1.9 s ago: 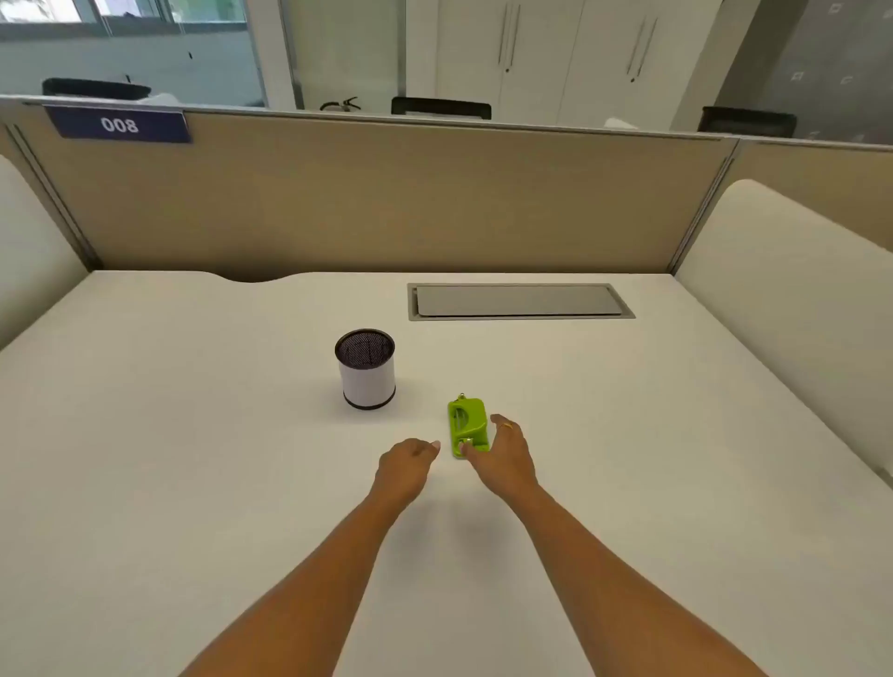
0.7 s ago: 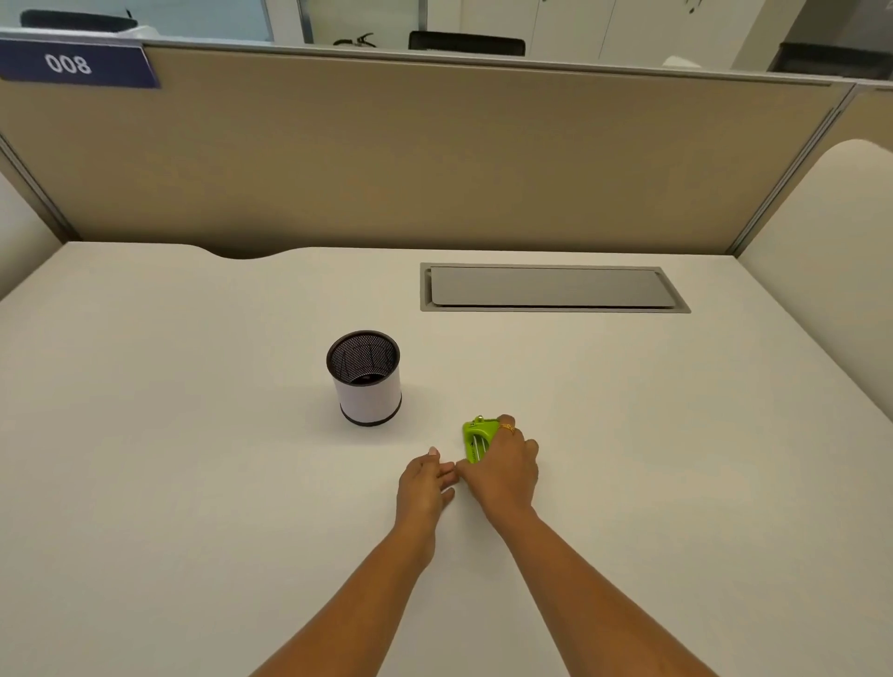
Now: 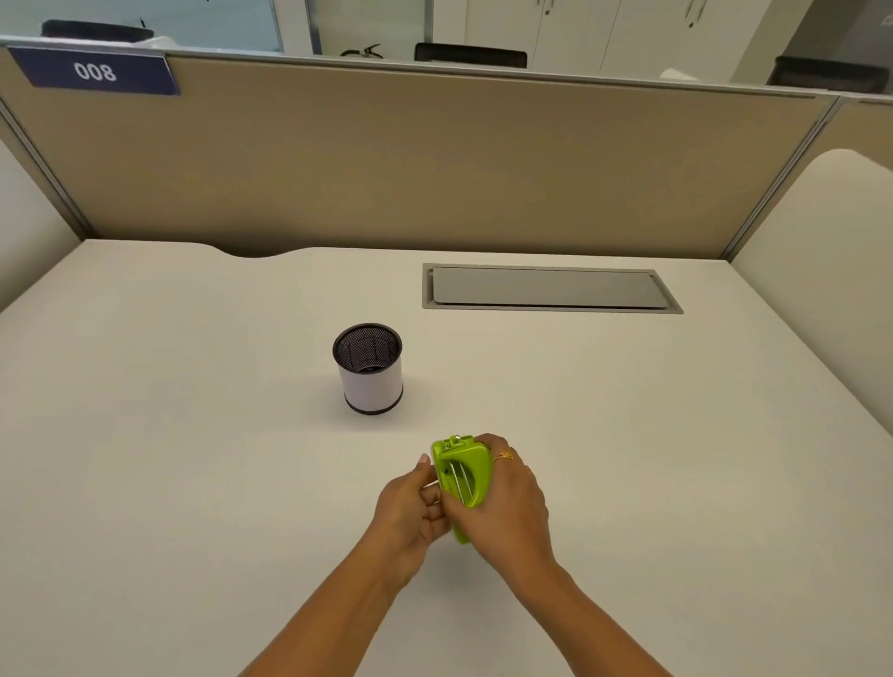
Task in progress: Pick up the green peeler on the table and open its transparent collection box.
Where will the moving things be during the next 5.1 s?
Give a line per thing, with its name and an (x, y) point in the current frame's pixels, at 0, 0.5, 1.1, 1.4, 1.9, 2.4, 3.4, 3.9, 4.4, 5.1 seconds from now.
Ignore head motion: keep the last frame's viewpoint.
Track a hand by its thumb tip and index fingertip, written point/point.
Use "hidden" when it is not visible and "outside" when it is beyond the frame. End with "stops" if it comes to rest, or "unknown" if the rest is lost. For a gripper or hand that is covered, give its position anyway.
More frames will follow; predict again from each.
green hole punch (peeler): (462, 473) (467, 484) (467, 486) (463, 484) (467, 481) (455, 497) (452, 497) (464, 484) (485, 473) (479, 475)
left hand: (430, 456)/(462, 471) (437, 446)/(467, 467) (439, 451)/(461, 470) (436, 452)/(456, 470) (439, 454)/(463, 471) (459, 451)/(462, 475) (459, 455)/(455, 478) (454, 433)/(465, 466) (460, 456)/(483, 460) (455, 456)/(478, 458)
right hand: (435, 480)/(469, 430) (436, 502)/(473, 436) (438, 506)/(467, 446) (435, 504)/(462, 442) (439, 504)/(467, 439) (432, 526)/(455, 454) (425, 527)/(450, 452) (439, 514)/(462, 444) (464, 455)/(484, 426) (481, 438)/(489, 418)

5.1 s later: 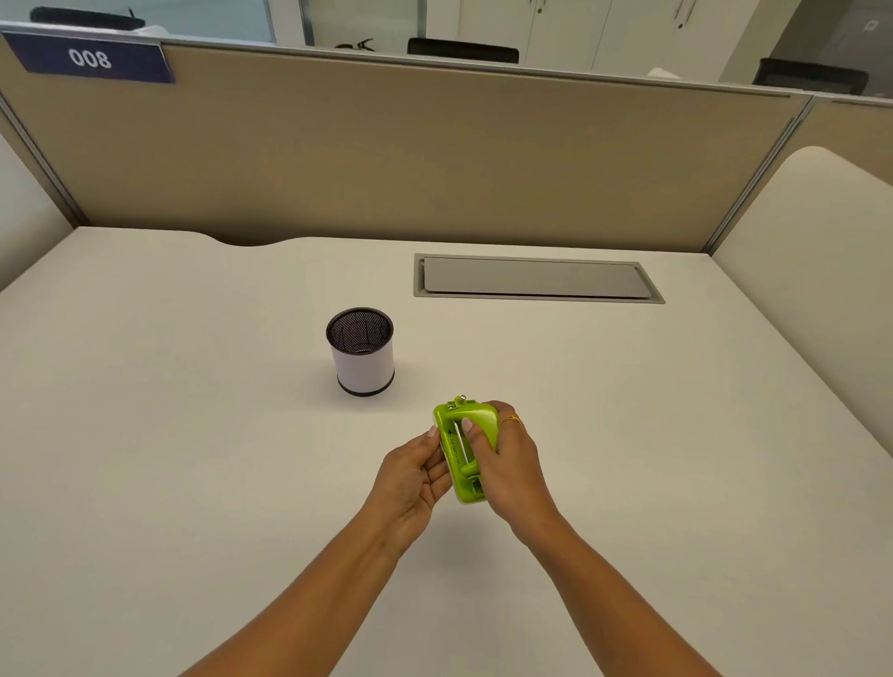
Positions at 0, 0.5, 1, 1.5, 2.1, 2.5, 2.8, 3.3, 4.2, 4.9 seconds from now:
green hole punch (peeler): (466, 445) (467, 441) (474, 428) (474, 428) (474, 428) (457, 451) (437, 451) (432, 437) stops
left hand: (443, 428)/(464, 428) (446, 425)/(469, 426) (475, 472)/(479, 433) (471, 483)/(478, 435) (469, 468)/(477, 429) (455, 389)/(470, 411) (467, 408)/(450, 411) (454, 400)/(437, 406) (454, 401)/(442, 405) (451, 408)/(441, 410)
right hand: (468, 410)/(476, 393) (471, 406)/(478, 393) (479, 395)/(487, 383) (480, 392)/(492, 381) (479, 391)/(492, 377) (449, 418)/(462, 397) (460, 432)/(451, 405) (454, 453)/(443, 427) (463, 447)/(449, 425) (456, 445)/(442, 429)

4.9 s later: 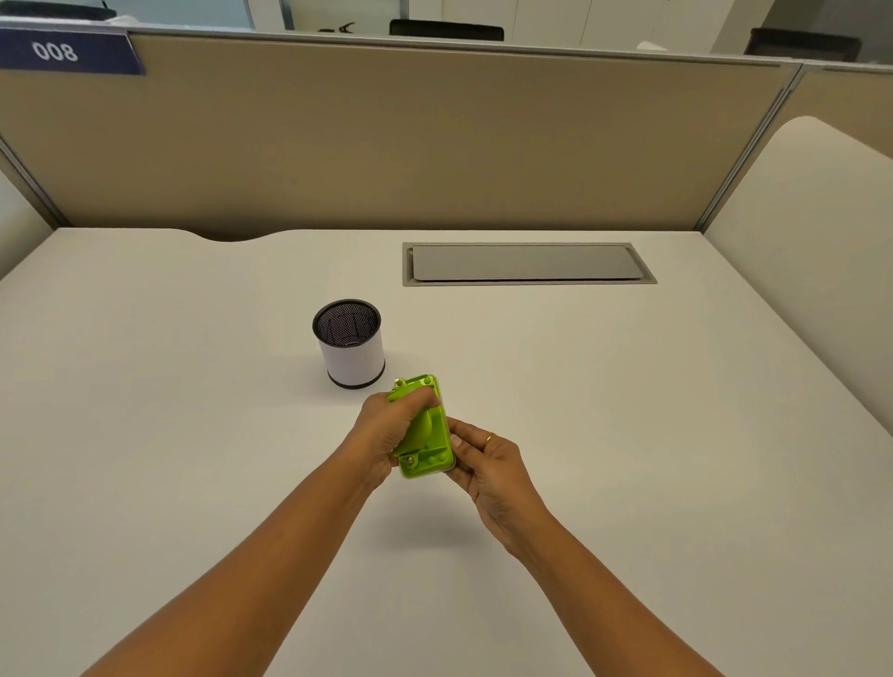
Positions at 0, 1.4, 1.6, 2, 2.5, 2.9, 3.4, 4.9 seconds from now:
green hole punch (peeler): (423, 427) (439, 423) (437, 423) (438, 423) (440, 421) (448, 412) (447, 407) (442, 414)
left hand: (439, 397)/(429, 400) (423, 369)/(438, 391) (396, 383)/(425, 399) (401, 385)/(426, 399) (405, 391)/(427, 392) (429, 413)/(440, 389) (427, 407)/(443, 385) (418, 401)/(436, 395)
right hand: (446, 434)/(430, 418) (442, 406)/(444, 390) (447, 407)/(444, 393) (449, 405)/(447, 391) (454, 402)/(443, 411) (460, 392)/(454, 412) (462, 387)/(450, 408) (454, 392)/(445, 403)

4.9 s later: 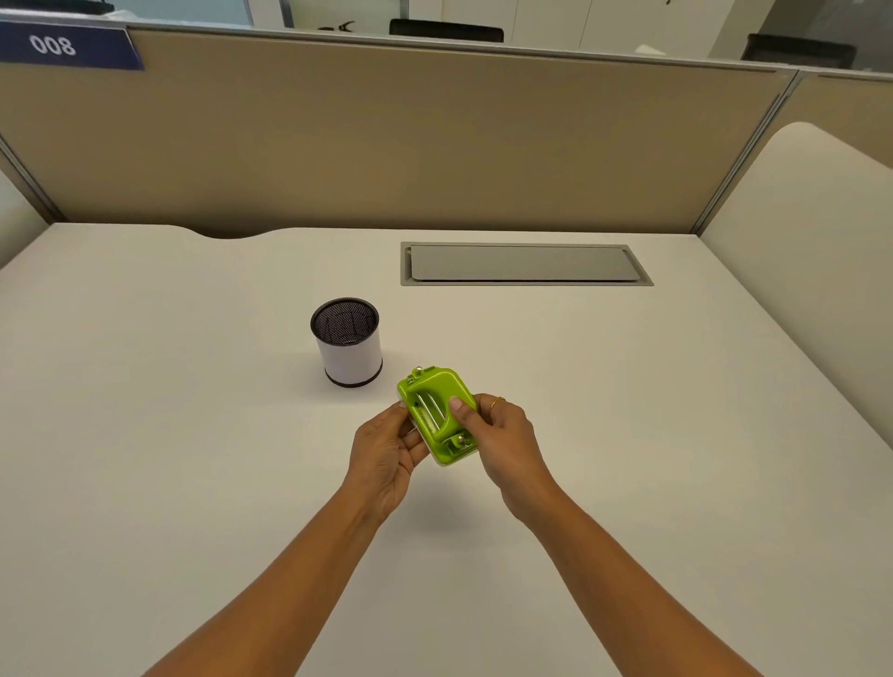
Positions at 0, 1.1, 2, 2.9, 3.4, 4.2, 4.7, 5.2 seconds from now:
green hole punch (peeler): (440, 413) (443, 430) (444, 415) (448, 392) (463, 392) (440, 397) (438, 397) (453, 381)
transparent collection box: hidden (446, 465) (436, 446) (436, 438) (436, 437) (433, 444) (429, 445) (434, 433)
right hand: (452, 391)/(442, 402) (450, 414)/(453, 429) (453, 398)/(454, 417) (469, 375)/(457, 378) (476, 372)/(451, 367) (418, 419)/(438, 362) (416, 421)/(435, 351) (432, 387)/(454, 352)

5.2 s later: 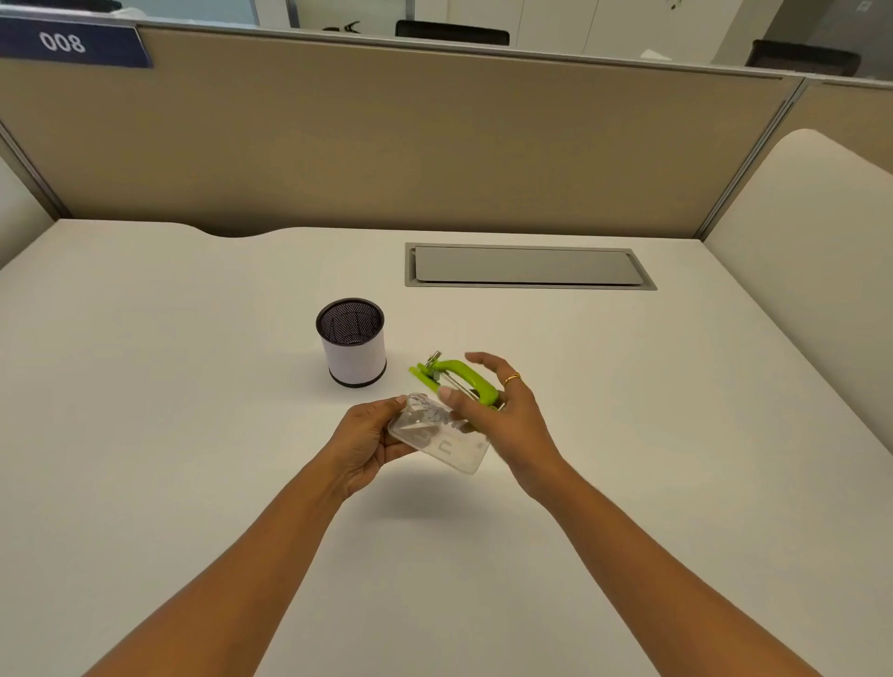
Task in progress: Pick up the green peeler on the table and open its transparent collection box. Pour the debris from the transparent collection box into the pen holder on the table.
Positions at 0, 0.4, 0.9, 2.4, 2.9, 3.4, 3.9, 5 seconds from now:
green hole punch (peeler): (459, 382) (473, 386) (458, 386) (452, 394) (464, 387) (460, 381) (509, 390) (500, 434)
left hand: (407, 400)/(426, 404) (408, 401)/(426, 405) (412, 399)/(429, 386) (425, 397)/(443, 388) (426, 402)/(437, 389) (422, 410)/(430, 392) (407, 422)/(413, 402) (405, 424)/(409, 403)
right hand: (438, 389)/(460, 354) (486, 352)/(454, 375) (442, 392)/(459, 358) (438, 400)/(440, 364) (453, 379)/(454, 354) (443, 394)/(454, 351) (488, 401)/(518, 365) (498, 404)/(503, 394)

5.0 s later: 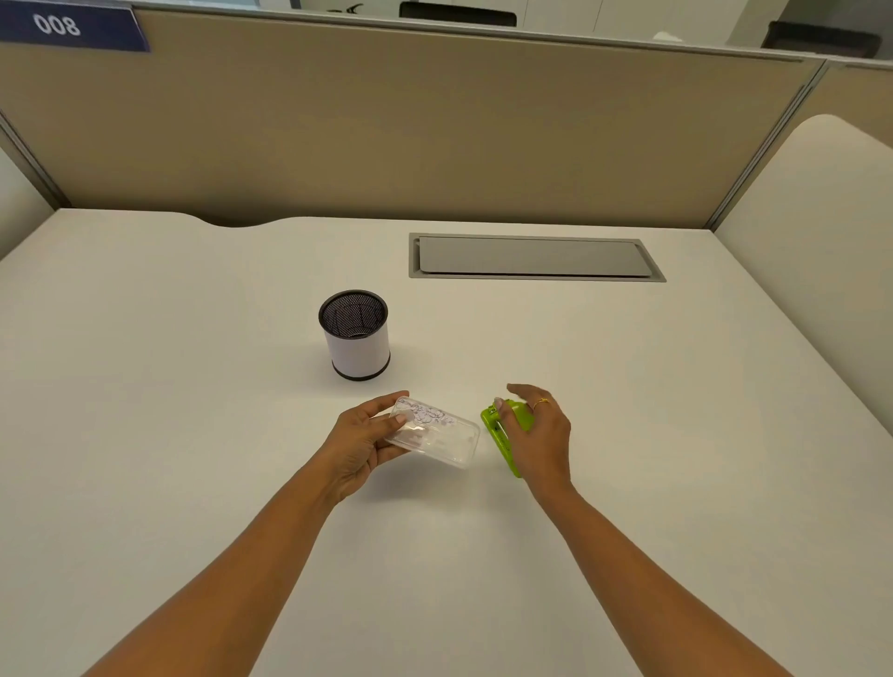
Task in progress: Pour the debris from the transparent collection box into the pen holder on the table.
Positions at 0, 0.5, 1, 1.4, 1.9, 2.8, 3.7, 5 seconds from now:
transparent collection box: (433, 431) (431, 422) (430, 419) (429, 411) (423, 386) (381, 301) (356, 306) (353, 301)
left hand: (409, 418)/(413, 397) (409, 411)/(412, 390) (408, 429)/(409, 392) (407, 422)/(405, 385) (372, 382)/(378, 381) (374, 346)/(319, 297) (375, 339)/(325, 300) (334, 285)/(329, 275)
right hand: (504, 399)/(509, 388) (464, 409)/(453, 404) (461, 404)/(451, 397) (442, 413)/(450, 390) (438, 388)/(446, 365) (398, 298)/(405, 271) (371, 303)/(351, 269) (361, 282)/(356, 271)

